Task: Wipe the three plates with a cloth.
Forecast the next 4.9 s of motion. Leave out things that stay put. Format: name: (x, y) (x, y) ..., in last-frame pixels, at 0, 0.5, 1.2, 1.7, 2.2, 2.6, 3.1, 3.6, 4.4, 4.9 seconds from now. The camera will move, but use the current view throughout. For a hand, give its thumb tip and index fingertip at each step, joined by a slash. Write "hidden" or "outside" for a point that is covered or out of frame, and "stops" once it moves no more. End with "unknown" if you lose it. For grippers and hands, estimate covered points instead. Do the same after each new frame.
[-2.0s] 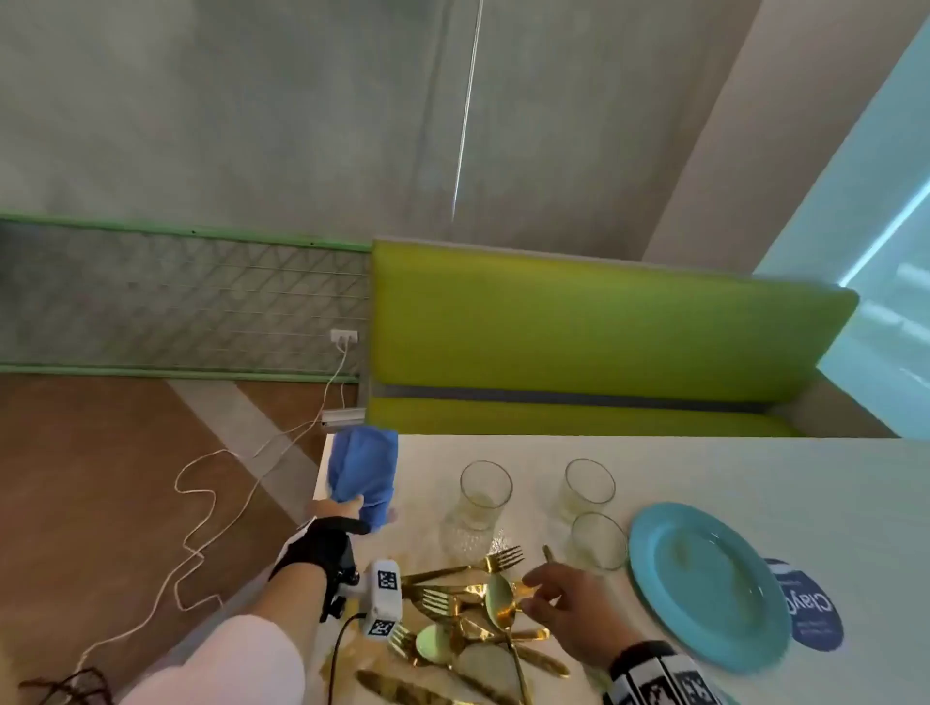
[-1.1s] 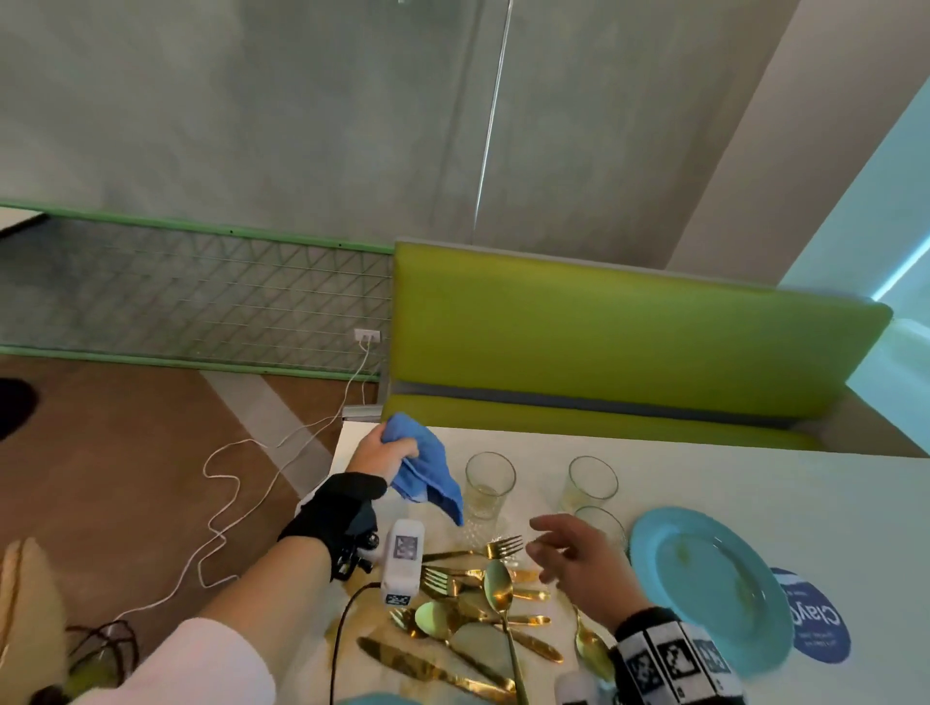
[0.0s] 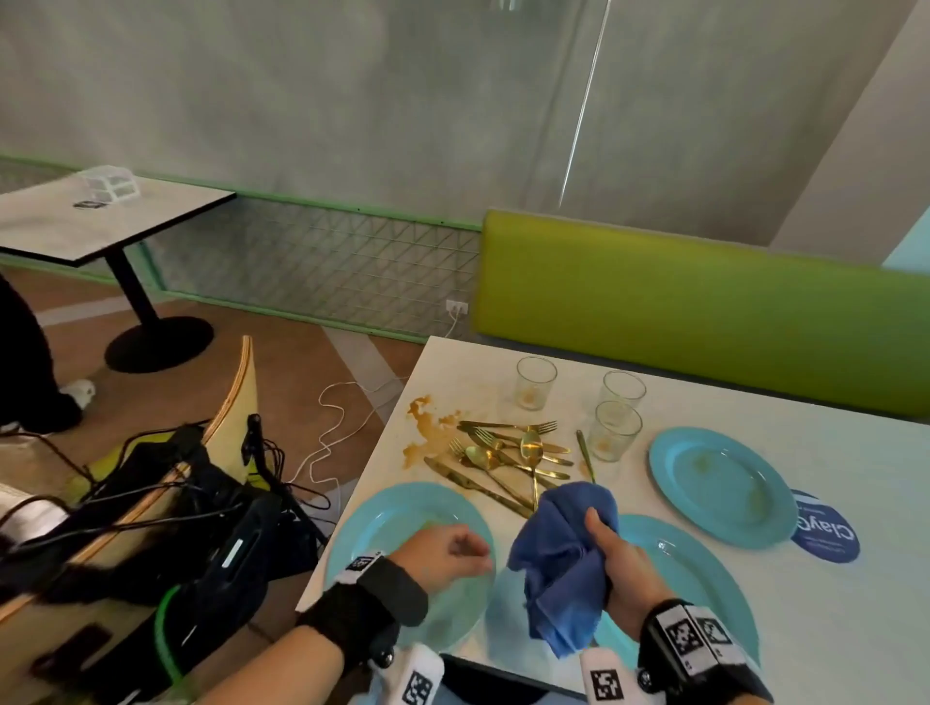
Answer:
blue cloth: (564, 564) (568, 548) (512, 534) (530, 527) (514, 574) (514, 476) (568, 452) (566, 506) (553, 470) (569, 578)
turquoise plate: (408, 560) (415, 570) (480, 531) (507, 514) (517, 513) (549, 525) (542, 512) (517, 491) (535, 524) (453, 538)
left hand: (489, 566)/(488, 553) (354, 578)/(316, 573) (412, 505)/(418, 492) (439, 470)/(446, 458) (439, 466)/(443, 443) (478, 468)/(482, 446) (481, 463)/(488, 441) (458, 441)/(464, 429) (469, 473)/(471, 454) (382, 493)/(384, 492)
right hand: (581, 513)/(560, 538) (584, 526)/(580, 529) (545, 484)/(536, 485) (535, 537)/(544, 471) (541, 624)/(511, 571) (535, 510)/(513, 472) (584, 485)/(561, 444) (592, 528)/(563, 512) (574, 504)/(550, 461) (585, 595)/(550, 558)

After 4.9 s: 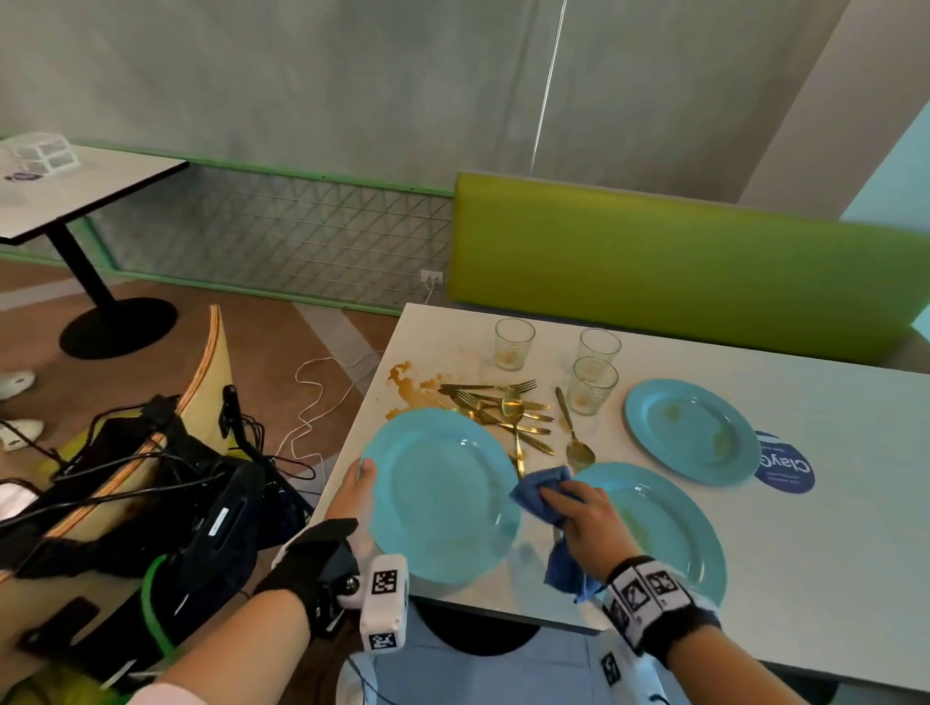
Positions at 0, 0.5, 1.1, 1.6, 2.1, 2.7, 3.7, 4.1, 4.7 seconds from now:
blue cloth: (554, 520) (582, 515) (663, 535) (757, 647) (695, 525) (671, 464) (610, 484) (562, 483) (556, 492)
turquoise plate: (440, 494) (416, 516) (405, 511) stops
turquoise plate: (648, 538) (648, 538) (648, 538) (671, 537) (709, 536) (688, 516) (617, 478) (623, 476) (615, 496)
left hand: (368, 454)/(370, 455) (357, 496)/(357, 515) (472, 483)/(463, 476) (594, 536)/(582, 539) (593, 476)/(603, 461) (576, 453)/(596, 446) (529, 428)/(540, 412) (545, 431)/(567, 419) (543, 446)/(562, 426)
right hand: (569, 535)/(535, 504) (594, 489)/(594, 459) (678, 520)/(682, 501) (770, 630)/(771, 602) (704, 516)/(703, 482) (679, 493)/(663, 456) (631, 516)/(617, 491) (572, 506)/(556, 493) (573, 528)/(551, 511)

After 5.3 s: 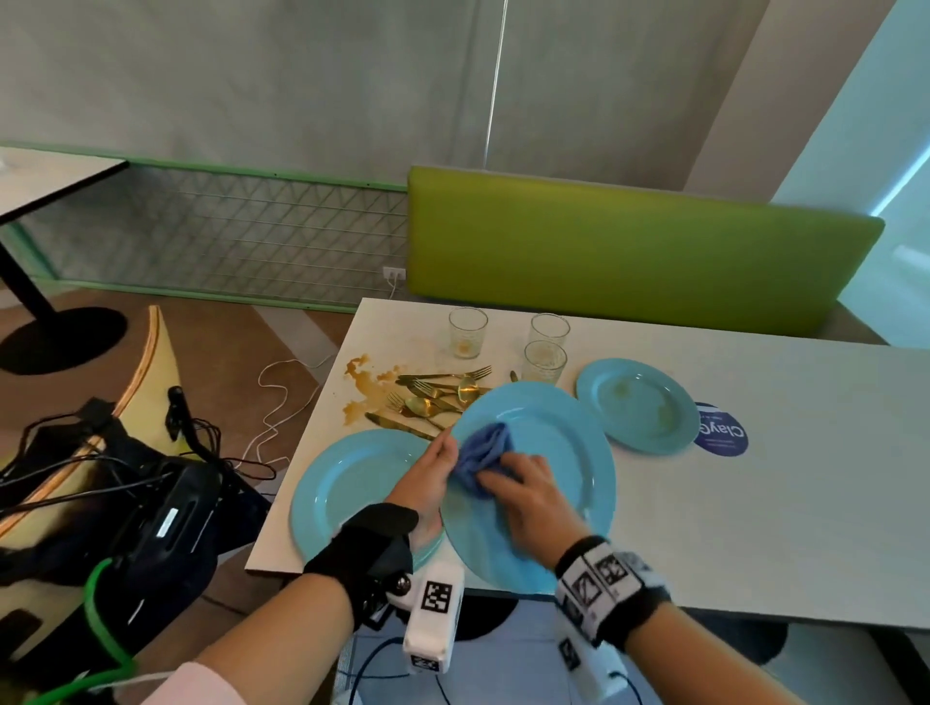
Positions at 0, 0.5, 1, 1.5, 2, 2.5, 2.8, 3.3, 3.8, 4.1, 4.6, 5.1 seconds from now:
blue cloth: (481, 458) (502, 436) (497, 470) (521, 487) (656, 473) (738, 461) (740, 449) (669, 405) (460, 431) (513, 383) (501, 450) (516, 392)
turquoise plate: (527, 487) (424, 473) (356, 494) stops
turquoise plate: (636, 406) (636, 406) (636, 406) (636, 406) (636, 406) (637, 398) (643, 385) (614, 386) (488, 395) (487, 417) (463, 411) (465, 399)
left hand: (454, 438)/(467, 425) (350, 447)/(357, 443) (291, 477)/(296, 496) (346, 466)/(321, 462) (566, 414)/(554, 417) (606, 411)/(596, 417) (613, 386)/(604, 394) (555, 358)/(566, 354) (420, 363)/(441, 363) (427, 381)/(447, 374) (404, 376)/(423, 371) (409, 365)/(428, 362)
right hand: (505, 497)/(476, 475) (521, 454)/(498, 428) (503, 446)/(497, 412) (532, 466)/(528, 434) (665, 454)/(663, 427) (747, 442)/(743, 420) (750, 429)/(747, 409) (680, 398)/(689, 375) (489, 463)/(463, 437) (530, 415)/(516, 391) (521, 483)/(503, 461) (538, 428)/(518, 406)

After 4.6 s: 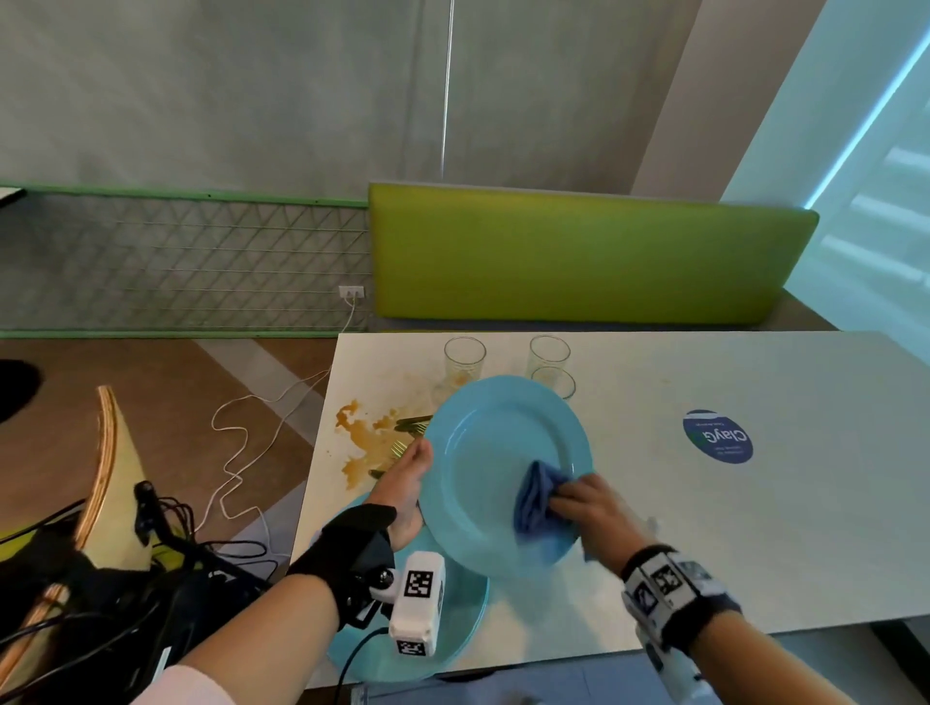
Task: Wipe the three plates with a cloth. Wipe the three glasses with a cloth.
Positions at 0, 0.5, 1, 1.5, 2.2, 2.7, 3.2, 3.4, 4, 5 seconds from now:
blue cloth: (539, 503) (548, 438) (485, 428) (451, 486) (440, 493) (420, 545) (504, 515) (508, 513) (551, 479) (578, 380)
turquoise plate: (506, 474) (509, 461) (520, 473) (500, 464) (486, 474) (461, 477) (399, 562) (406, 566) (399, 556) (399, 556)
left hand: (429, 439)/(450, 430) (436, 428)/(459, 422) (438, 441)/(457, 427) (418, 445)/(425, 429) (401, 464)/(412, 452) (372, 465)/(387, 459) (302, 517)/(313, 533) (324, 527)/(317, 552) (376, 429)/(358, 430) (488, 371)/(454, 348)
right hand: (567, 537)/(545, 516) (579, 475)/(552, 452) (515, 450)/(491, 427) (479, 522)/(453, 482) (452, 499)/(438, 483) (441, 568)/(421, 568) (509, 487)/(495, 460) (514, 484)/(501, 454) (554, 450)/(550, 424) (577, 359)/(576, 341)

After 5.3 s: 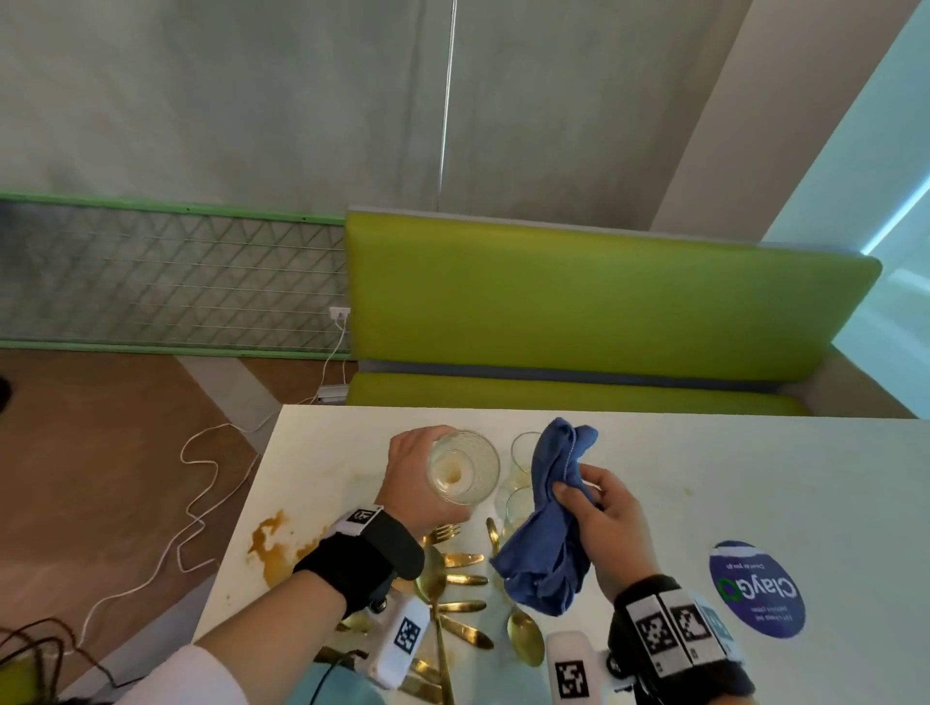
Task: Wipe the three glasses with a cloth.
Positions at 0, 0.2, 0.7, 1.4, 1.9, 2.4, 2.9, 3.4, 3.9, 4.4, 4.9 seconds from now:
blue cloth: (548, 523) (521, 503) (454, 616) (542, 606) (484, 627) (531, 600) (498, 524) (525, 523) (462, 529) (459, 550) (438, 533)
clear drinking glass: (461, 468) (461, 491) (443, 619) (472, 624) (472, 608) (473, 612) (425, 511) (452, 514) (432, 520) (442, 521) (440, 542)
left hand: (476, 508)/(456, 434) (482, 543)/(469, 442) (448, 689)/(505, 551) (453, 702)/(521, 582) (479, 649)/(520, 541) (454, 685)/(515, 578) (454, 557)/(433, 455) (486, 568)/(452, 464) (428, 580)/(468, 501) (424, 572)/(457, 471) (411, 584)/(457, 504)
right hand: (557, 486)/(558, 470) (526, 478)/(529, 466) outside/(434, 648) (450, 645)/(449, 612) (453, 654)/(441, 622) (465, 639)/(455, 603) (512, 561)/(495, 527) (515, 554)/(496, 505) (472, 638)/(440, 590) (438, 579)/(436, 549) (451, 580)/(411, 543)

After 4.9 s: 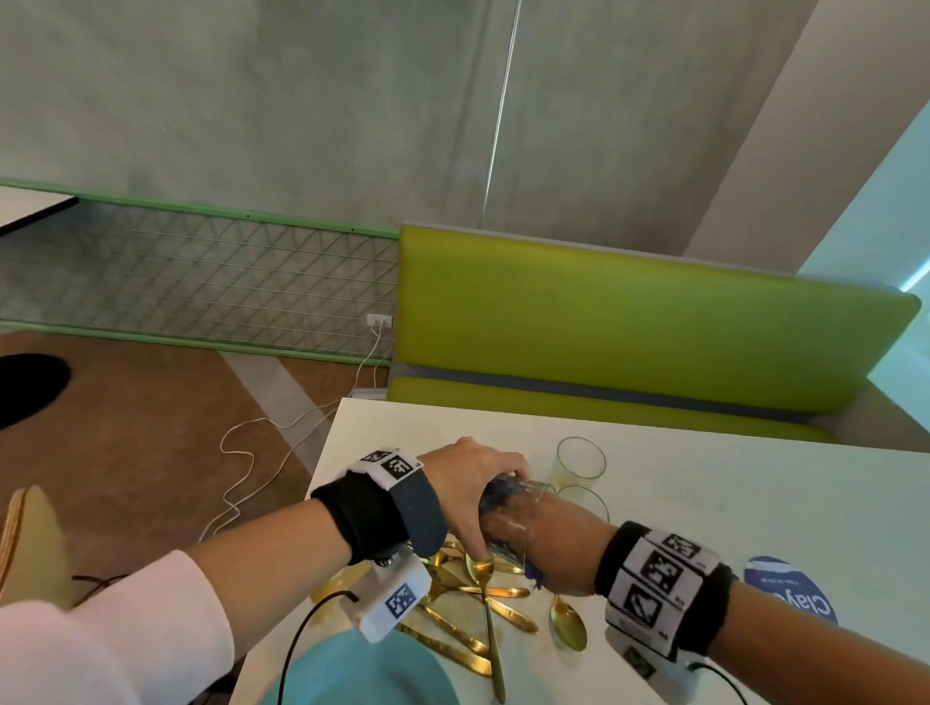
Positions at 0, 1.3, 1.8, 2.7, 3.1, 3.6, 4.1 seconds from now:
blue cloth: (506, 512) (543, 462) (567, 460) (681, 523) (632, 508) (594, 580) (567, 554)
clear drinking glass: (511, 517) (432, 451) (409, 437) stops
clear drinking glass: (584, 503) (584, 503) (584, 503) (581, 512) (611, 528) (598, 556) (579, 557)
left hand: (485, 552)/(524, 487) (447, 488)/(422, 428) (434, 461)/(394, 429) (599, 552)/(558, 494) (624, 574)/(611, 497) (582, 590)/(602, 527) (558, 605)/(580, 530)
right hand: (518, 552)/(480, 520) (566, 481)/(555, 467) (569, 471)/(571, 460) (683, 524)/(682, 519) (644, 579)/(627, 525) (585, 597)/(557, 572) (582, 644)/(554, 603)

